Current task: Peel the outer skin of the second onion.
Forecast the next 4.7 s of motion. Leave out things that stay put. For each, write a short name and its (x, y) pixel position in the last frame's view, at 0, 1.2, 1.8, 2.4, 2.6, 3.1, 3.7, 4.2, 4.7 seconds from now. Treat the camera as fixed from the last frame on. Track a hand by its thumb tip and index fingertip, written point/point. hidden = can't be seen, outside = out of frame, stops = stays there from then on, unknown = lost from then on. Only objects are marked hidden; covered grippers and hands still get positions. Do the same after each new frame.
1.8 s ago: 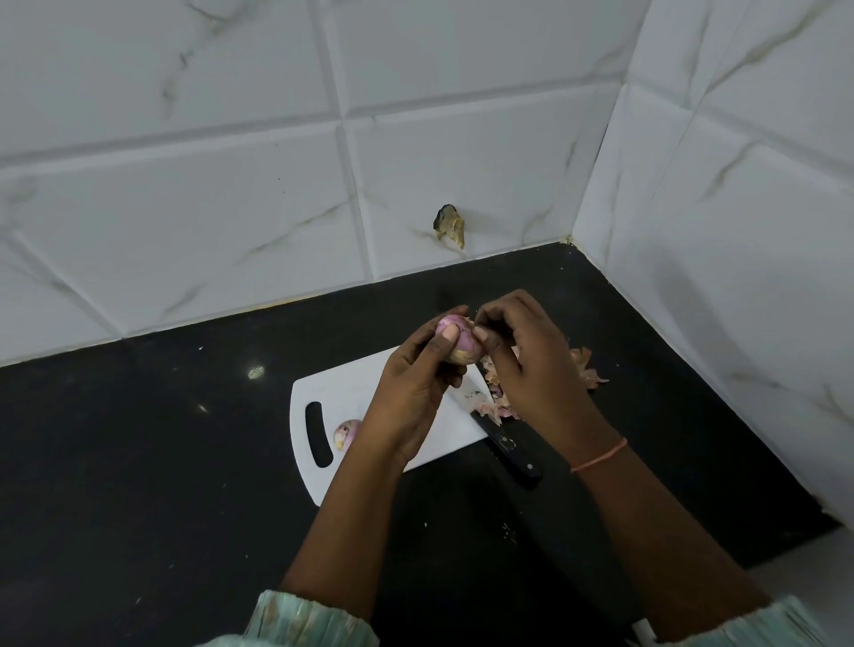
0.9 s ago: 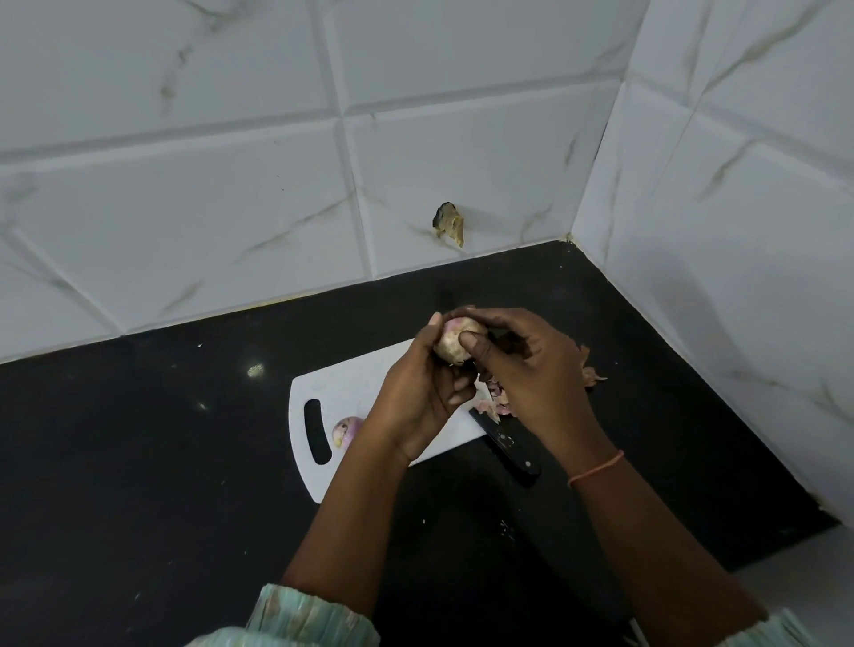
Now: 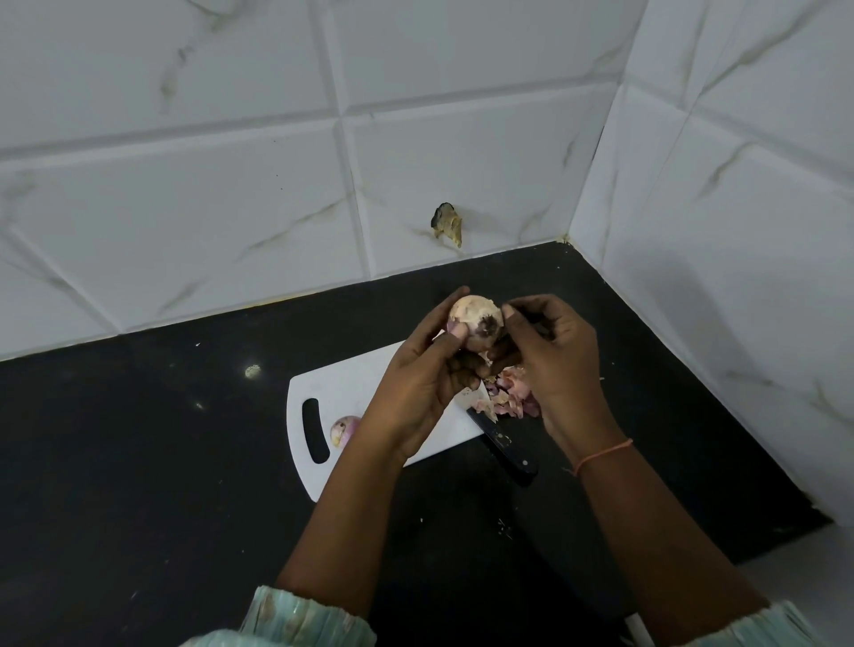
small red onion: (475, 323) (470, 332) (460, 325) (459, 330) (457, 335) (464, 329) (467, 331) (455, 323) (458, 328)
left hand: (464, 331)/(474, 298) (452, 322)/(478, 320) (437, 322)/(465, 307) (435, 315)/(465, 318) (435, 316)/(464, 318) (446, 323)/(468, 303) (452, 323)/(470, 301) (450, 316)/(459, 299) (457, 319)/(469, 310)
right hand: (508, 310)/(506, 309) (497, 311)/(490, 307) (489, 321)/(488, 309) (479, 331)/(483, 331) (518, 316)/(522, 316) (486, 338)/(490, 323) (495, 328)/(497, 323) (473, 333)/(479, 319) (485, 328)/(487, 325)

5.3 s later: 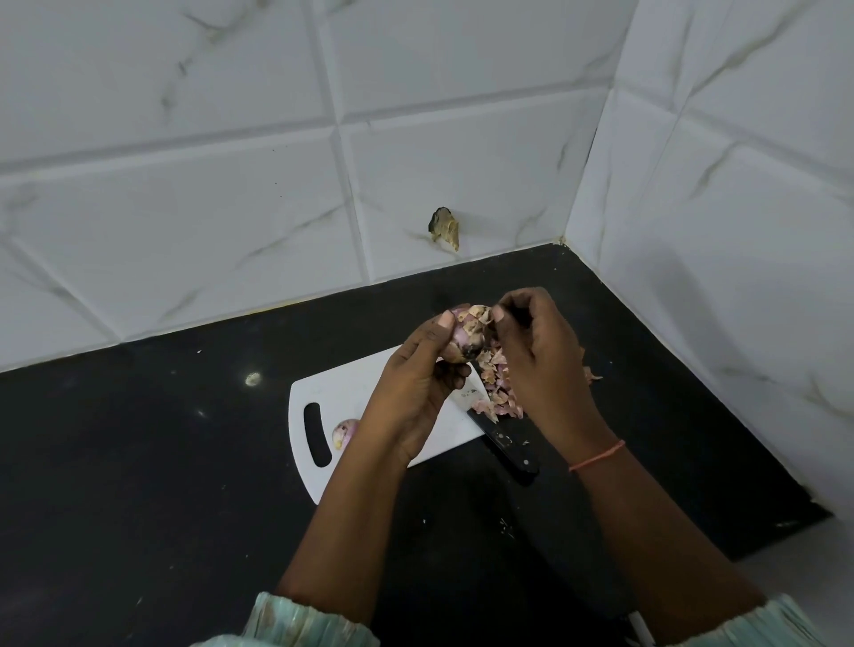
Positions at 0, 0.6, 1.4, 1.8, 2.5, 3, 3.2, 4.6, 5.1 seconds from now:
left hand: (453, 319)/(473, 319) (455, 326)/(468, 318) (451, 326)/(460, 320) (450, 326)/(463, 317) (457, 329)/(470, 319) (436, 312)/(475, 327) (434, 309)/(471, 326) (451, 335)/(477, 322) (455, 329)/(488, 325)
right hand: (500, 310)/(497, 306) (486, 320)/(492, 311) (487, 312)/(490, 309) (525, 333)/(530, 313) (491, 319)/(492, 313) (497, 329)/(500, 324) (471, 341)/(472, 334) (484, 327)/(485, 323) (472, 330)/(478, 323)

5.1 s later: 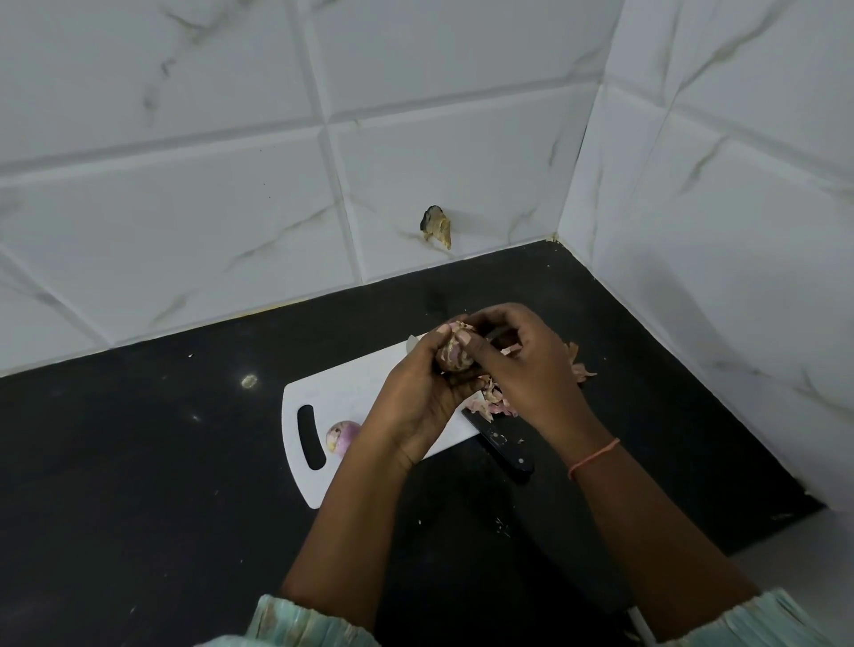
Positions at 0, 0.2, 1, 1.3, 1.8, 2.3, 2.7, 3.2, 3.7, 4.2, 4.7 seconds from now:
small red onion: (454, 347) (456, 352) (455, 347) (458, 347) (454, 342) (452, 341) (450, 344) (449, 341) (447, 344) (443, 343) (440, 335)
left hand: (446, 329)/(479, 324) (448, 333)/(478, 328) (444, 332)/(475, 323) (449, 328)/(478, 323) (440, 328)/(470, 316) (436, 327)/(467, 317) (438, 328)/(471, 320) (440, 327)/(471, 316) (440, 328)/(465, 321) (436, 331)/(463, 326) (439, 321)/(458, 321)
right hand: (463, 330)/(470, 323) (469, 335)/(472, 333) (531, 325)/(520, 312) (462, 342)/(460, 325) (535, 313)/(535, 307) (472, 341)/(473, 336) (473, 335)/(473, 330) (497, 318)/(480, 320) (470, 338)/(468, 334) (480, 321)/(478, 314) (467, 322)/(468, 316)

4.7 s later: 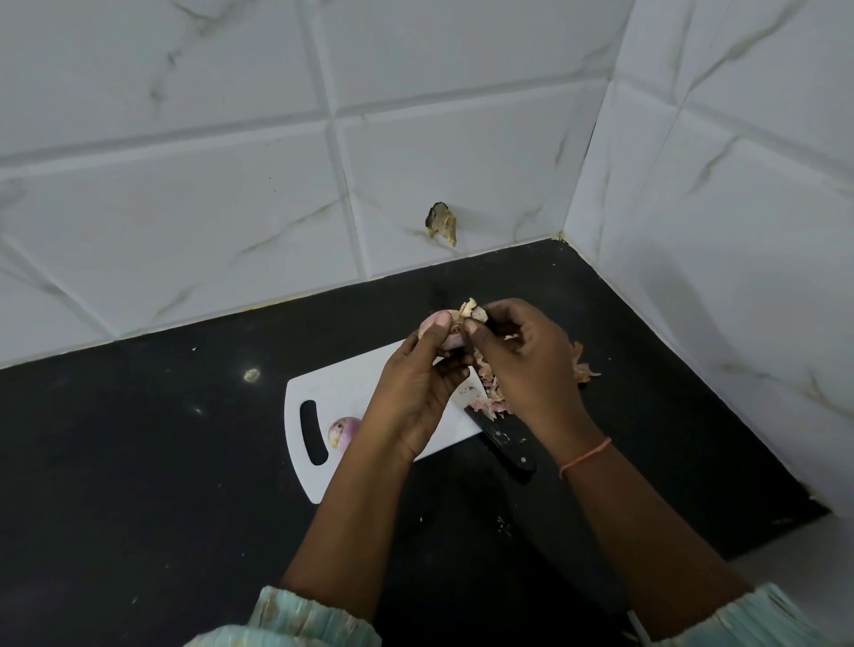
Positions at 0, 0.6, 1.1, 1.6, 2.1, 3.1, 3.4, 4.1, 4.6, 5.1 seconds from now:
left hand: (444, 318)/(463, 319) (431, 333)/(464, 332) (443, 320)/(468, 317) (446, 329)/(470, 324) (439, 319)/(462, 304) (447, 319)/(463, 300) (447, 321)/(464, 303) (436, 317)/(451, 316) (431, 321)/(453, 318) (431, 320)/(453, 329)
right hand: (472, 320)/(474, 313) (511, 332)/(522, 318) (465, 325)/(467, 306) (489, 315)/(482, 314) (473, 324)/(476, 317) (474, 319)/(481, 325) (466, 316)/(479, 325) (466, 323)/(472, 315) (460, 322)/(468, 318) (456, 327)/(464, 322)

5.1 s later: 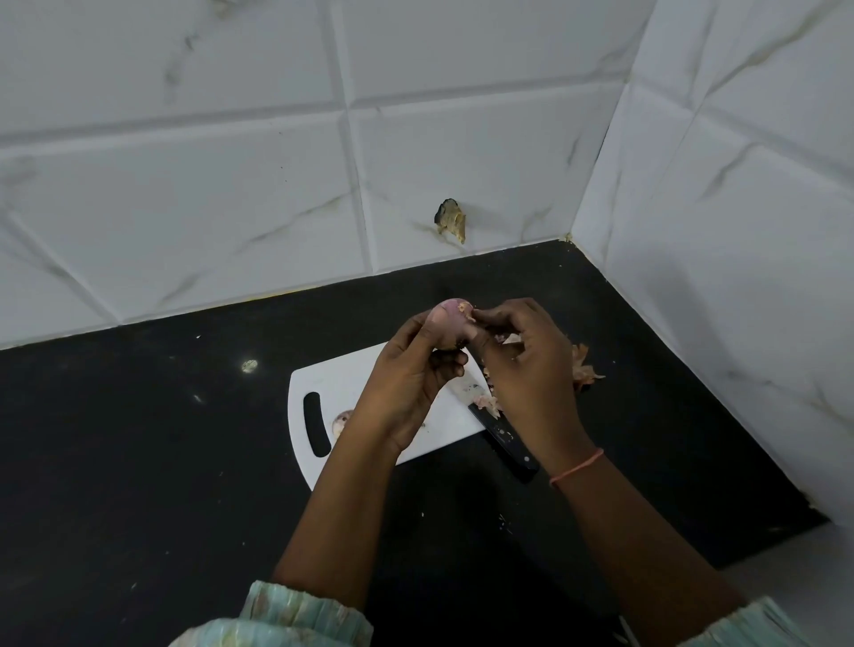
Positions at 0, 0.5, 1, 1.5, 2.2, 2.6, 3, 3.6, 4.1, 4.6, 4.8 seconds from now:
small red onion: (451, 324) (458, 333) (450, 338) (449, 340) (448, 337) (444, 335) (446, 337) (440, 338) (438, 341) (444, 344) (446, 345)
left hand: (443, 315)/(465, 325) (441, 317)/(468, 328) (432, 322)/(469, 329) (444, 324)/(465, 325) (443, 325)/(463, 322) (434, 322)/(458, 319) (435, 324)/(461, 320) (424, 326)/(452, 319) (422, 331)/(447, 323) (438, 321)/(449, 331) (438, 323)/(448, 327)
right hand: (468, 323)/(477, 318) (487, 316)/(487, 312) (525, 312)/(517, 300) (467, 329)/(471, 325) (464, 333)/(469, 323) (464, 329)/(464, 324) (472, 322)/(472, 317) (462, 328)/(460, 323) (487, 313)/(484, 303) (459, 329)/(461, 327) (470, 316)/(465, 315)

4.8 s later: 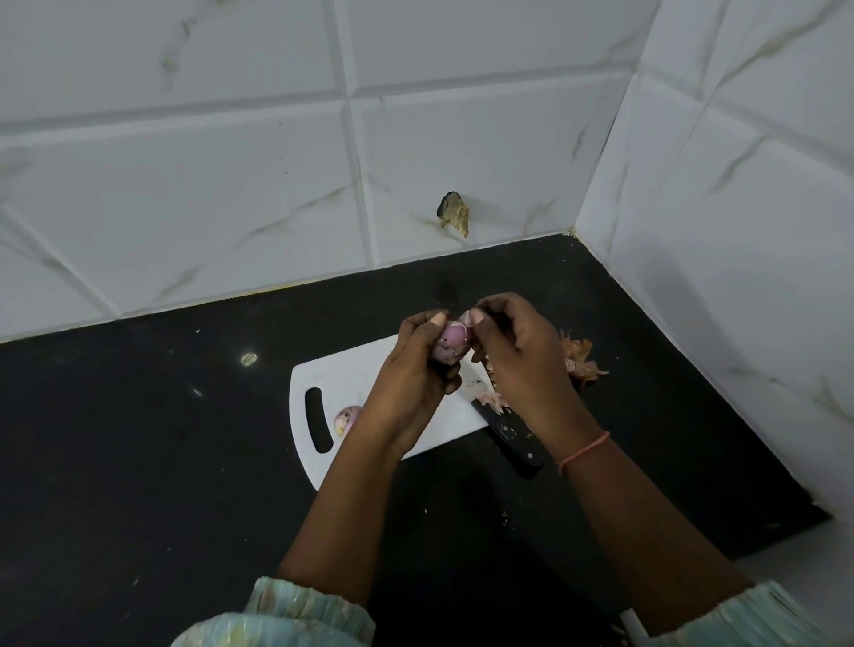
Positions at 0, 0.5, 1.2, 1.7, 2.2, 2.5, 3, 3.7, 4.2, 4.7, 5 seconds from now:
left hand: (443, 319)/(452, 324) (427, 325)/(459, 315) (431, 328)/(453, 316) (435, 327)/(454, 318) (428, 327)/(447, 315) (426, 329)/(445, 316) (427, 329)/(446, 318) (439, 321)/(455, 330) (448, 322)/(453, 312) (460, 332)/(465, 335) (438, 334)/(458, 337)
right hand: (475, 313)/(471, 312) (530, 335)/(529, 320) (460, 339)/(459, 318) (459, 337)/(458, 322) (455, 341)/(457, 325) (457, 340)/(456, 325) (464, 328)/(462, 319) (458, 334)/(457, 330) (476, 314)/(473, 314) (482, 311)/(481, 309) (494, 307)/(492, 313)

